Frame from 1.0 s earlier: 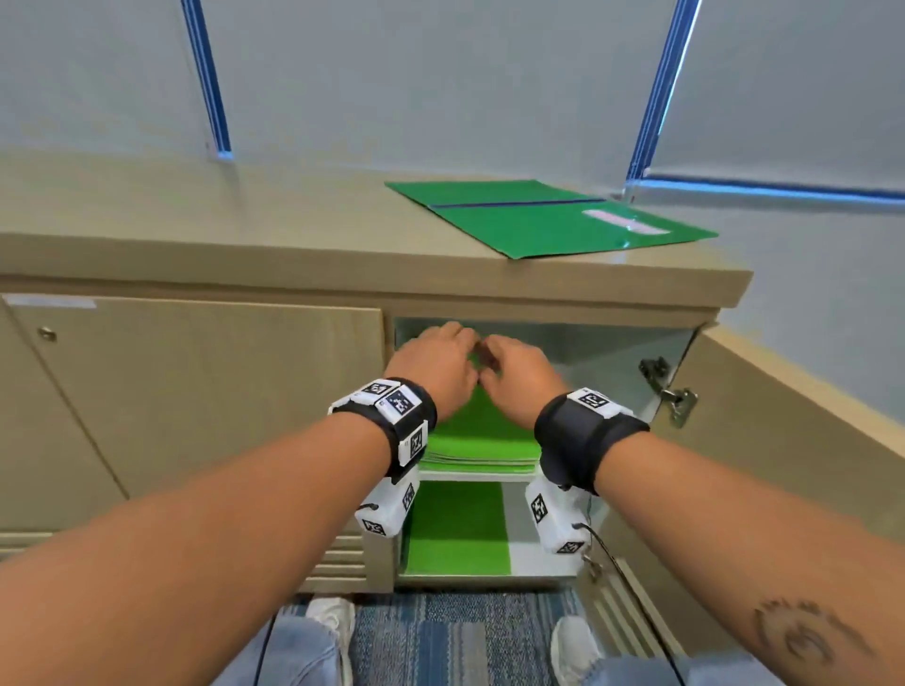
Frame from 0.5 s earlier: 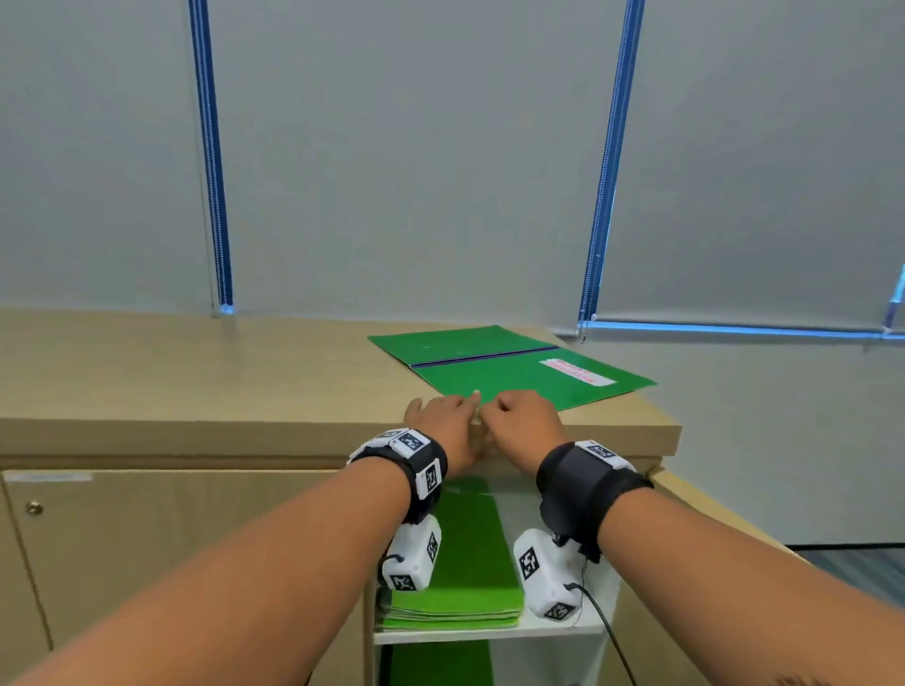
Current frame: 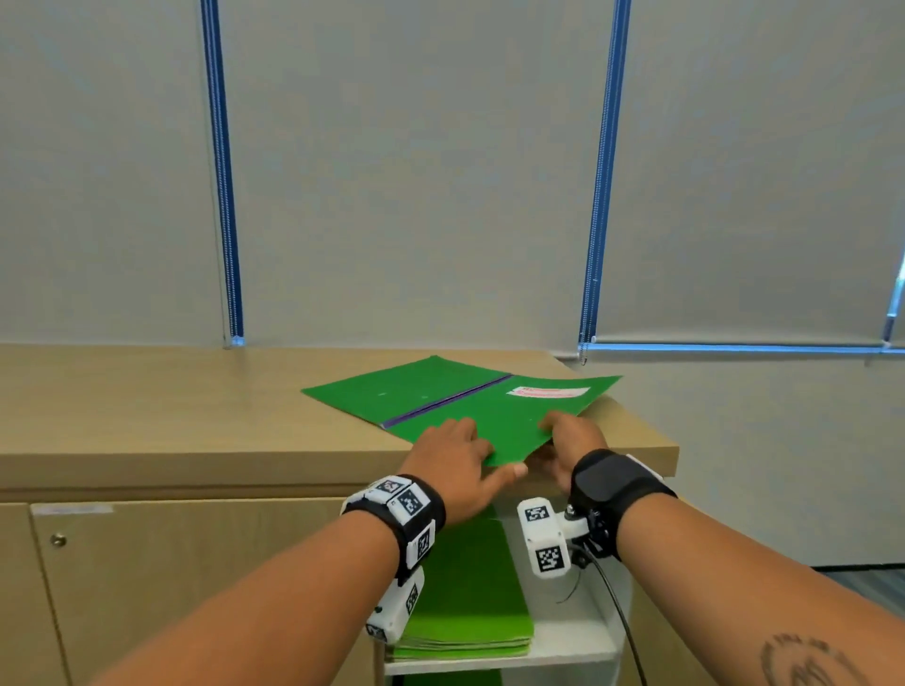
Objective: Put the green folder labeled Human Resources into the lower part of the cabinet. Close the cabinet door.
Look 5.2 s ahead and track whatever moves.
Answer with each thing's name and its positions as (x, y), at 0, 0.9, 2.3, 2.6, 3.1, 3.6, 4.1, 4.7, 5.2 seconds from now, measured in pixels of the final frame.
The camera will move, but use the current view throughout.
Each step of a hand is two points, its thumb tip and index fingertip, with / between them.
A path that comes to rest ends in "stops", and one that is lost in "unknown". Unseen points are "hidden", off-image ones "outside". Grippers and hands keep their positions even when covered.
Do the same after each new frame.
green folder labeled Human Resources: (474, 405) (466, 291) outside outside outside outside outside outside outside
left hand: (517, 462)/(486, 462) (353, 350)/(354, 363) outside outside outside outside outside outside outside/(460, 664)
right hand: (538, 428)/(534, 422) (511, 383)/(528, 355) outside outside outside outside outside outside outside/(492, 673)

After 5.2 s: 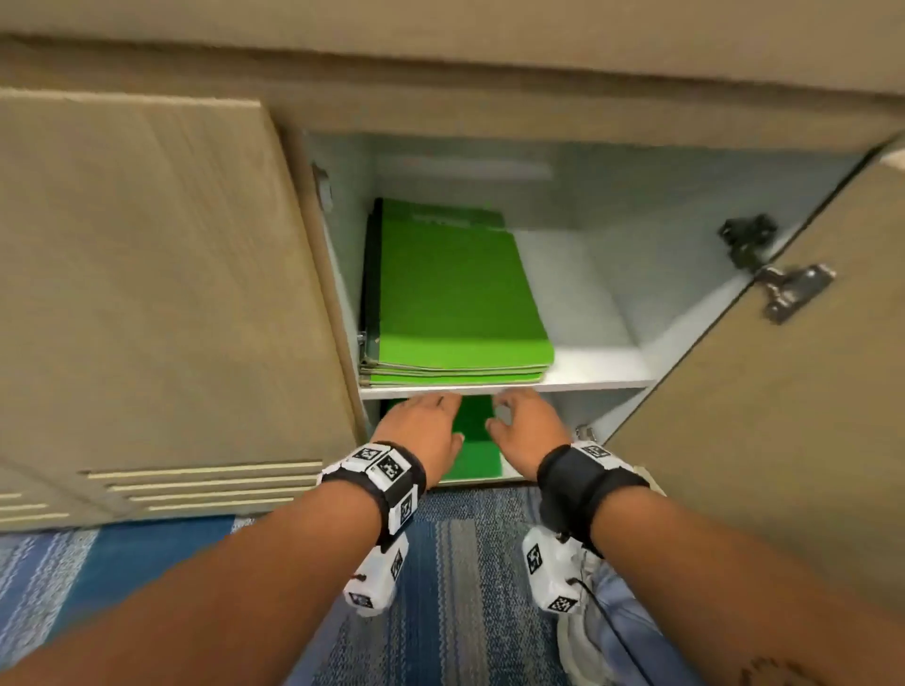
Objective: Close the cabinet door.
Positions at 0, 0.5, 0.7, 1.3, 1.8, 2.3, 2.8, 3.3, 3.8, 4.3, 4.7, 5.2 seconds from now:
light wooden cabinet door: (792, 410) (792, 410) (792, 410) (893, 531) (778, 480) (570, 477) (543, 456) (539, 457) (530, 433) (516, 403) (515, 388) (523, 380)
left hand: (464, 428)/(460, 390) (569, 283)/(575, 190) (574, 183)/(591, 4) (527, 27)/outside (541, 52)/outside (614, 79)/outside (564, 305)/(507, 151) (477, 434)/(379, 356) (378, 288)/outside (378, 214)/outside (343, 118)/outside (356, 79)/outside
right hand: (490, 419)/(497, 397) (628, 324)/(645, 274) (732, 294)/(768, 221) outside (863, 287)/(873, 285) (821, 203)/(822, 224) (725, 208)/(765, 210) (611, 219)/(634, 199) (443, 227)/(535, 73) (468, 195)/outside (475, 140)/outside (459, 130)/outside

